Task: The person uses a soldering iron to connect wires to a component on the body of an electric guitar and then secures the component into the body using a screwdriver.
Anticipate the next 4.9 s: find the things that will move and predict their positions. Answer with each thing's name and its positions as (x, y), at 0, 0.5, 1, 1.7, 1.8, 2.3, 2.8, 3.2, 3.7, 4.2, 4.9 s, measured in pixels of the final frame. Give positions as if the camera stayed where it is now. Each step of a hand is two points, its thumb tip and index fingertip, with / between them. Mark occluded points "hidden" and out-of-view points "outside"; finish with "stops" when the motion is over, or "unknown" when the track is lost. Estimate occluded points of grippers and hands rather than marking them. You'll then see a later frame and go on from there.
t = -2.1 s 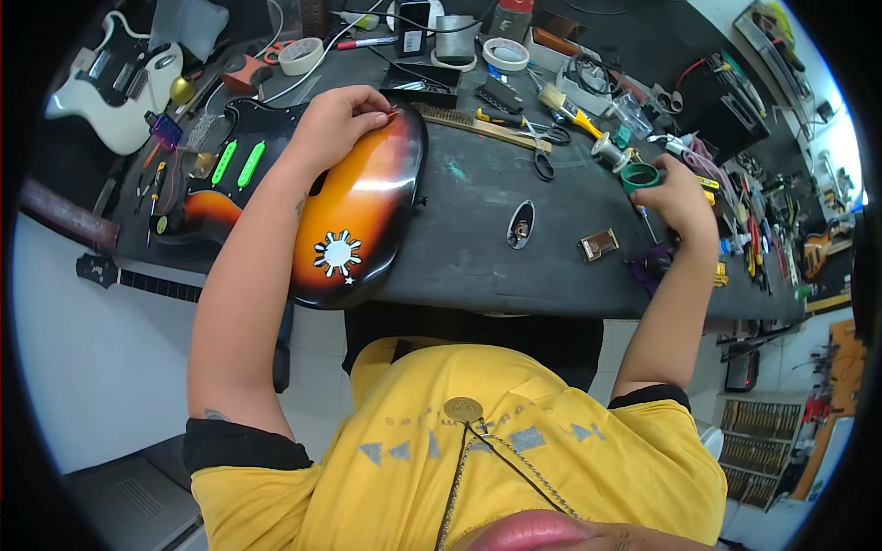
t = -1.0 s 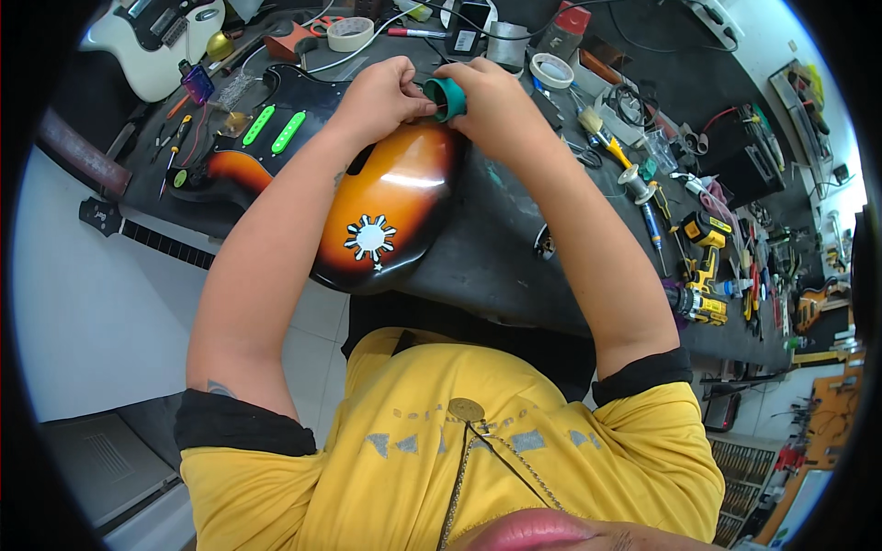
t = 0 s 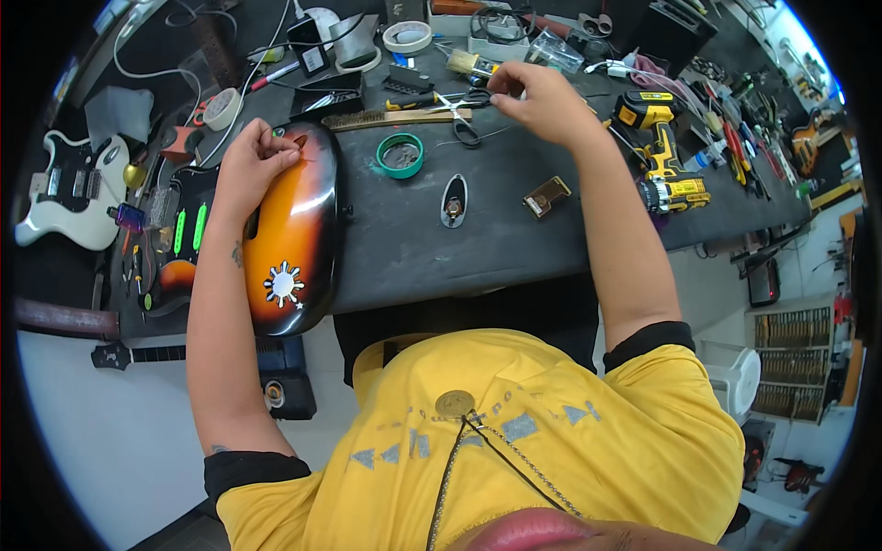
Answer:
spool of solder wire: (543, 98) (552, 98) hidden hidden hidden (555, 84) (553, 83) (551, 91) (547, 101) (474, 125) (448, 123)
orange-handled soldering iron: hidden hidden hidden outside outside outside hidden (88, 91) (153, 112) (177, 131) (216, 137)
left hand: (292, 152)/(268, 148) (275, 151)/(270, 132) (170, 94)/(172, 91) (168, 16)/(164, 14) outside outside unknown
right hand: (497, 101)/(497, 88) (466, 117)/(466, 109) (482, 94)/(481, 91) (485, 100)/(485, 95) (481, 101)/(483, 98) (485, 105)/(487, 99) (483, 108)/(484, 99) (487, 106)/(490, 103) (449, 105)/(448, 99) (341, 115)/(347, 112) (332, 125)/(338, 126)

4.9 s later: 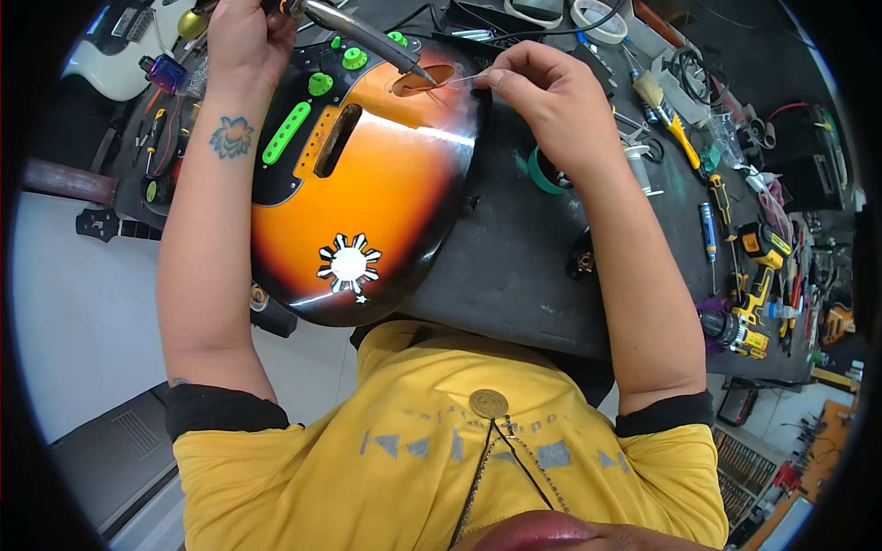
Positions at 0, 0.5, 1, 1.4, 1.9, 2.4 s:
orange-handled soldering iron: (320, 12) (354, 25) (358, 26) (346, 27) (359, 26) (359, 26)
right hand: (495, 76)/(496, 79) (496, 75)/(494, 82) (494, 76)/(493, 82) (482, 75)/(478, 79) (487, 75)/(485, 79) (487, 77)/(492, 88)

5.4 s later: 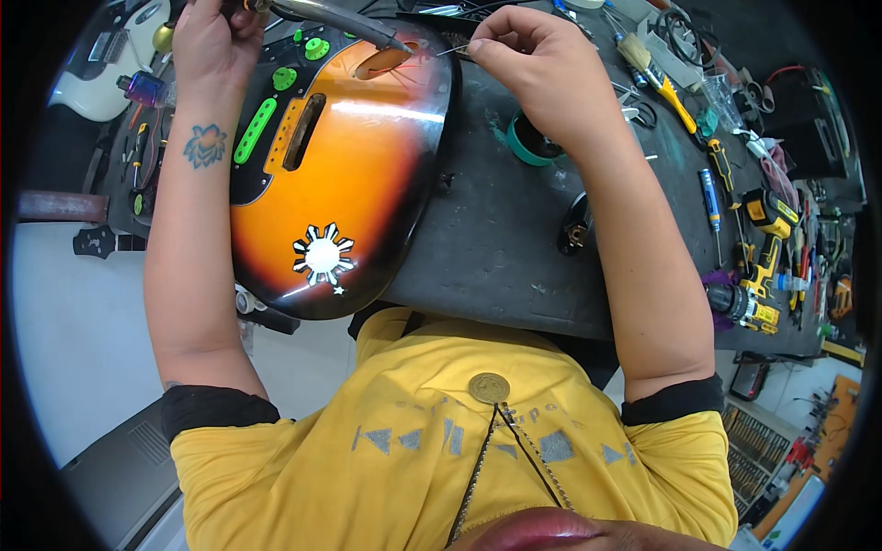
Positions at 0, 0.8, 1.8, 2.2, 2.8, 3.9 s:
orange-handled soldering iron: (300, 8) outside outside stops
right hand: (474, 46)/(481, 58) (475, 58)/(478, 59) (465, 61)/(467, 62) stops

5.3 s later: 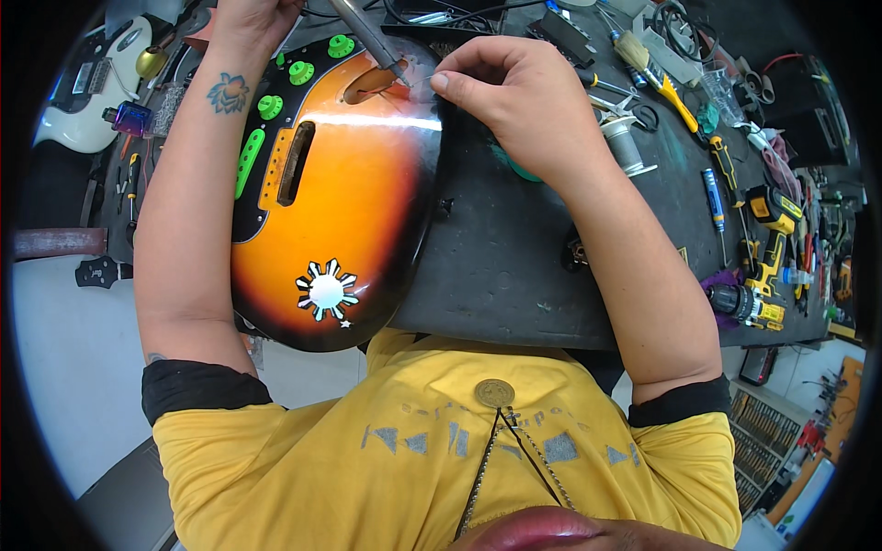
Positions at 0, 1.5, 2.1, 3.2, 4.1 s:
spool of solder wire: (623, 147) hidden (639, 154) (708, 166) (642, 176)
orange-handled soldering iron: (349, 12) outside hidden hidden hidden
right hand: (445, 81)/(449, 76) (533, 57)/(534, 39) (642, 48)/(653, 67) (769, 76)/(758, 84) (625, 129)/(624, 86)

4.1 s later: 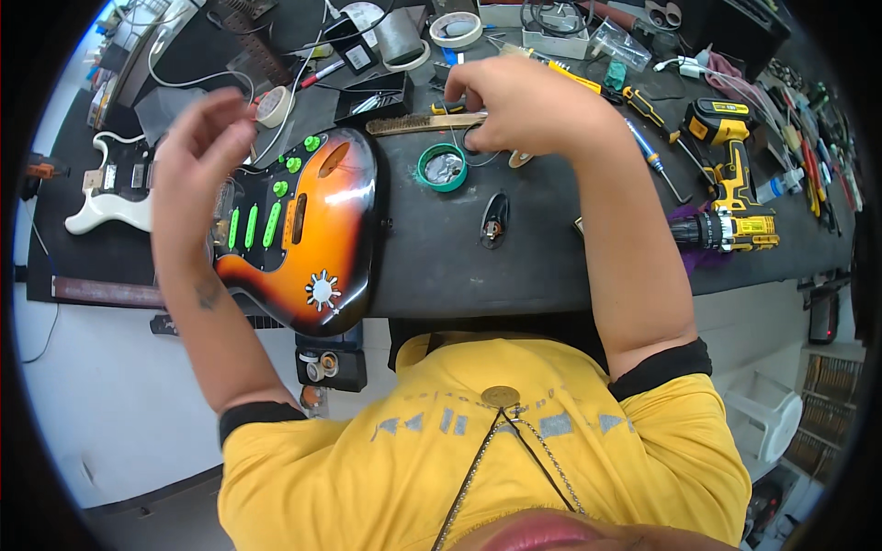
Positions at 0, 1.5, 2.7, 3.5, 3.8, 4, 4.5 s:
sunburst electric guitar body: (291, 230) (291, 230) (291, 230) (308, 227) (359, 242) (412, 252) (429, 252)
small round green container: (442, 168) (478, 158) (590, 111) (590, 111) (590, 111) (590, 111) hidden
spool of solder wire: (521, 154) (506, 138) (618, 103) (618, 103) (618, 103) (618, 103) hidden
teardrop metal jack plate: (495, 220) (504, 235) (521, 225) (349, 204) (432, 211) (517, 214) (551, 112)
left hand: (236, 127)/(232, 103) (479, 179)/(446, 113) (199, 250)/(191, 252) (219, 264)/(213, 267) (252, 296)/(237, 293) (290, 321)/(264, 306) (297, 336)/(272, 311)
right hand: (480, 128)/(469, 98) (514, 250)/(516, 228) (517, 234)/(515, 217) (341, 195)/(346, 193) (433, 205)/(431, 199) (523, 211)/(517, 206) (559, 120)/(560, 109)

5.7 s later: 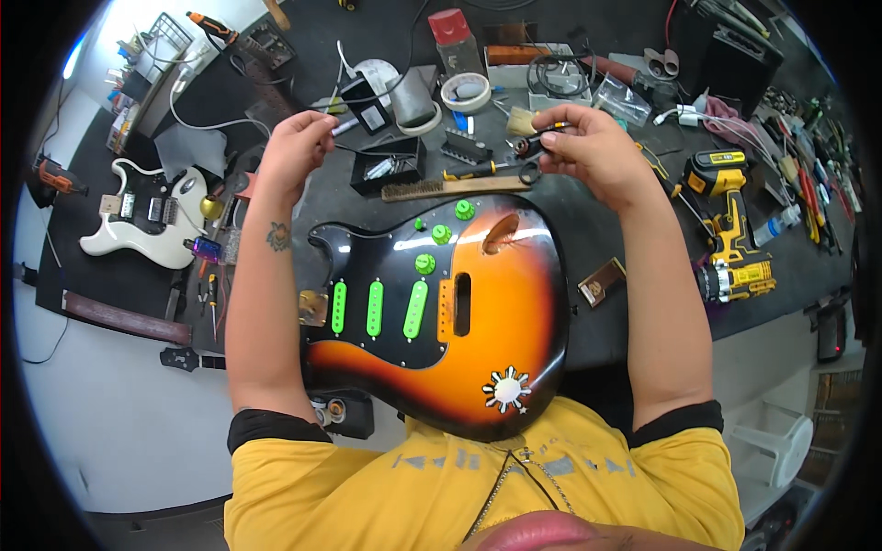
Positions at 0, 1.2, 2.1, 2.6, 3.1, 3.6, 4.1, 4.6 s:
orange-handled soldering iron: (218, 29) (218, 29) (230, 21) (224, 29) (170, 21) (54, 203) (69, 308) (89, 330)
teardrop metal jack plate: (535, 142) (537, 147) (535, 144) (534, 143) (543, 137) (544, 132) (544, 131) (571, 157)
left hand: (333, 118)/(338, 121) (173, 40)/(181, 10) (213, 9)/(223, 9) (227, 21)/(226, 23) (161, 8)/(167, 14) (69, 190)/(66, 170) (65, 287)/(60, 273) (89, 309)/(83, 303)

